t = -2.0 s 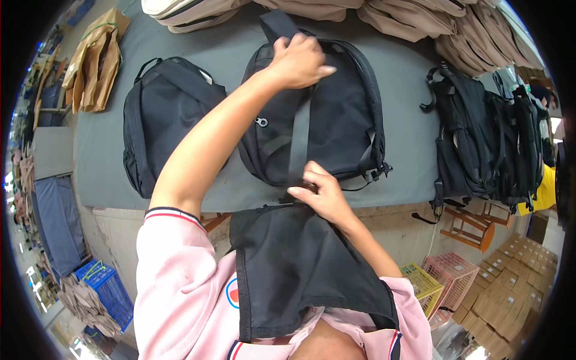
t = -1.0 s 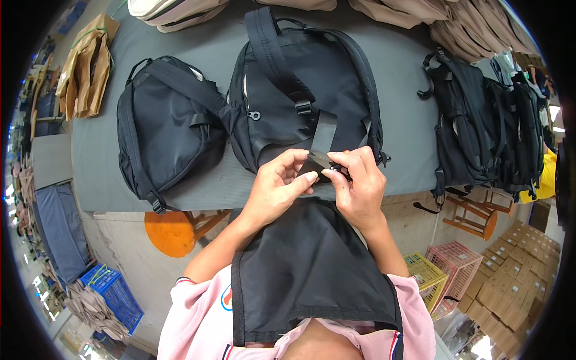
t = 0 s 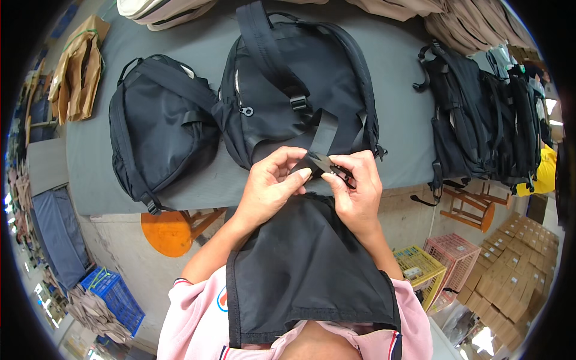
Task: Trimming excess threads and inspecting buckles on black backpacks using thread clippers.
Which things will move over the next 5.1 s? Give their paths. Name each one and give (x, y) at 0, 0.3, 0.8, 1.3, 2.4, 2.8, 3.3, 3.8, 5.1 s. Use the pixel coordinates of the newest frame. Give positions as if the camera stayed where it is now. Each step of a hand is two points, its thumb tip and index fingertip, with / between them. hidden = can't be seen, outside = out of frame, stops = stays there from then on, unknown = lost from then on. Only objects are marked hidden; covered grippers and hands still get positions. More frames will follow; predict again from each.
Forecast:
black backpack: (298, 95) (300, 96) (303, 95) (303, 93) (293, 97) (295, 101) (312, 109) stops
thread clippers with orange cord: (337, 171) (341, 168) (351, 166) (328, 158) (313, 191) (294, 184) (353, 199) (347, 202) (362, 176)
left hand: (307, 171)/(310, 157) (306, 171)/(309, 157) (304, 167)/(307, 154) (309, 173)/(312, 151) (234, 105)/(242, 96) (253, 153)/(261, 139) (328, 160)/(318, 146) (324, 187)/(318, 141) (324, 174)/(324, 172)
right hand: (327, 172)/(335, 159) (330, 166)/(337, 158) (339, 167)/(347, 155) (311, 169)/(308, 163) (306, 183)/(296, 165) (291, 185)/(288, 161) (332, 181)/(347, 176) (335, 189)/(345, 179) (368, 185)/(368, 164)

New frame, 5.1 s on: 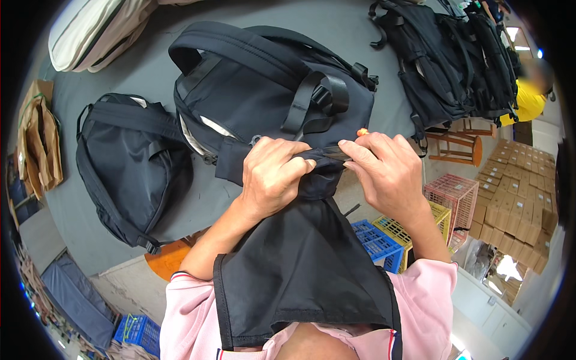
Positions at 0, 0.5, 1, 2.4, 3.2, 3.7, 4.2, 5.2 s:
black backpack: (273, 101) (273, 99) (275, 96) (278, 94) (283, 94) (280, 92) (290, 92) (295, 91)
thread clippers with orange cord: (344, 156) (347, 151) (348, 134) (354, 149) (367, 149) (362, 144) (373, 167) (374, 165)
left hand: (304, 164)/(303, 163) (308, 163)/(302, 163) (308, 162)/(302, 163) (308, 160)/(306, 161) (314, 162)/(311, 162) (312, 160)/(310, 159) (328, 160)/(331, 157) (328, 160)/(332, 159)
right hand: (352, 163)/(347, 143) (356, 163)/(348, 147) (350, 150)/(341, 126) (360, 153)/(349, 138) (354, 159)/(345, 139) (347, 150)/(353, 148) (371, 174)/(375, 157) (370, 172)/(376, 156)

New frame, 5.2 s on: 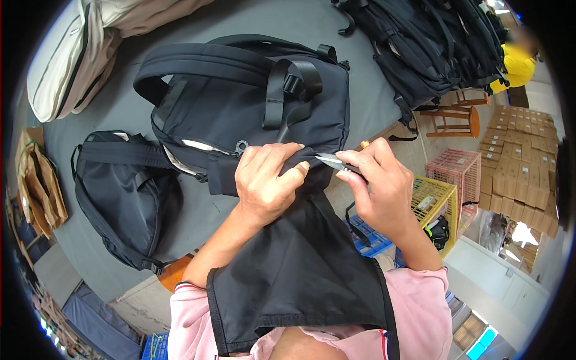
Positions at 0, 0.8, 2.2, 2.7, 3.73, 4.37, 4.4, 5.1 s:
black backpack: (250, 104) (251, 103) (259, 101) (259, 101) (256, 96) (250, 87) stops
thread clippers with orange cord: (345, 165) (343, 165) (316, 164) (359, 150) (329, 86) (345, 72) (345, 73) (338, 72)
left hand: (298, 166)/(300, 165) (294, 166)/(296, 162) (290, 167)/(290, 167) (283, 163)/(292, 160) (313, 69)/(312, 59) (305, 57)/(307, 65) (303, 57)/(306, 65) (310, 55)/(311, 63)
right hand: (343, 172)/(345, 155) (341, 172)/(346, 155) (311, 164)/(315, 153) (339, 149)/(335, 154) (311, 86)/(317, 82) (337, 80)/(340, 62) (339, 80)/(341, 63) (337, 80)/(332, 64)

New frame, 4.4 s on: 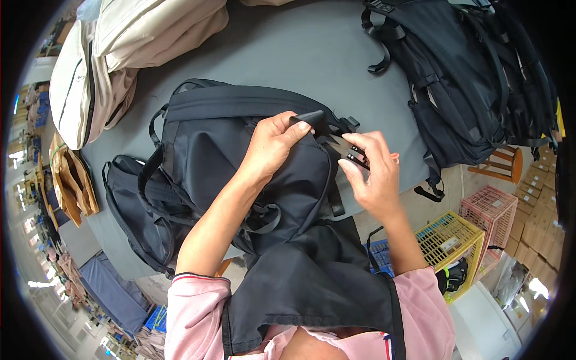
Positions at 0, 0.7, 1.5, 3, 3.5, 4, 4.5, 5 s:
thread clippers with orange cord: (351, 152) (343, 149) (339, 150) (347, 158) (356, 158) (349, 166) (346, 185) (352, 127)
left hand: (307, 123)/(310, 130) (314, 122)/(316, 129) (317, 125)/(319, 131) (313, 127)/(316, 131) (311, 126)/(314, 131) (312, 124)/(312, 130) (287, 142)/(286, 138) (290, 155)/(288, 154)
right hand: (342, 160)/(348, 138) (341, 157)/(336, 139) (333, 153)/(333, 144) (346, 165)/(343, 150) (349, 166)/(348, 152) (343, 171)/(346, 157) (324, 182)/(330, 154) (332, 135)/(322, 132)

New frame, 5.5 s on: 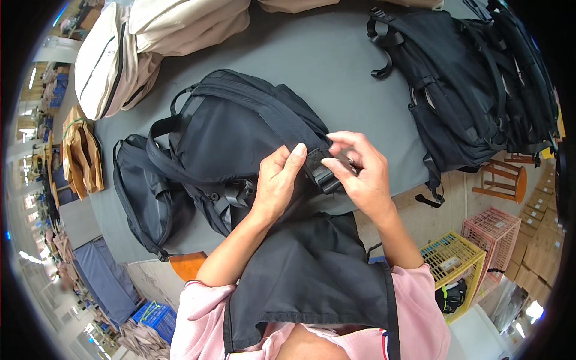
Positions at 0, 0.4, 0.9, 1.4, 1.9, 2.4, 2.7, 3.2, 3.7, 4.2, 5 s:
thread clippers with orange cord: (351, 162) (365, 160) (339, 161) (338, 164) (336, 165) (344, 161) (345, 160) (331, 158) (334, 154) (328, 159) (337, 159)
right hand: (328, 156)/(334, 146) (340, 160)/(346, 158) (340, 166)/(338, 150) (340, 171)/(336, 154) (342, 173)/(338, 154) (337, 169)/(338, 149) (351, 167)/(346, 147) (345, 163)/(332, 148) (353, 157)/(340, 145) (346, 162)/(333, 151) (349, 168)/(339, 152)

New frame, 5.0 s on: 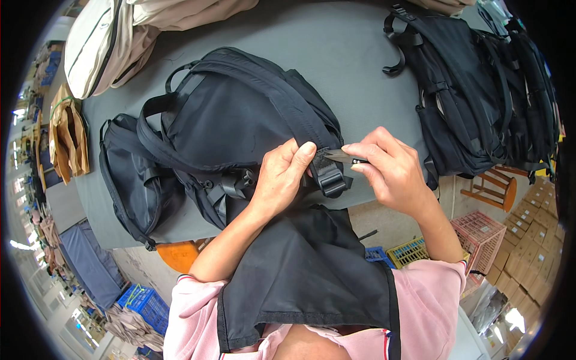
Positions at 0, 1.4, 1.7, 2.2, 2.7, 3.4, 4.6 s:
black backpack: (247, 130) (233, 136) (230, 140) (238, 136) (237, 134) (250, 132) (262, 143)
thread clippers with orange cord: (349, 157) (309, 124) (318, 131) (344, 142) (332, 157) (343, 186) (379, 176)
left hand: (313, 144)/(310, 162) (302, 159)/(325, 168) (322, 180)/(306, 157) (279, 150)/(294, 144) (281, 150)/(296, 144) (256, 155)/(259, 155) (342, 170)/(349, 166)
right hand: (360, 168)/(353, 150) (297, 138)/(286, 126) (299, 132)/(292, 119) (329, 147)/(336, 126) (328, 159)/(330, 145) (326, 187)/(334, 175) (365, 176)/(380, 160)

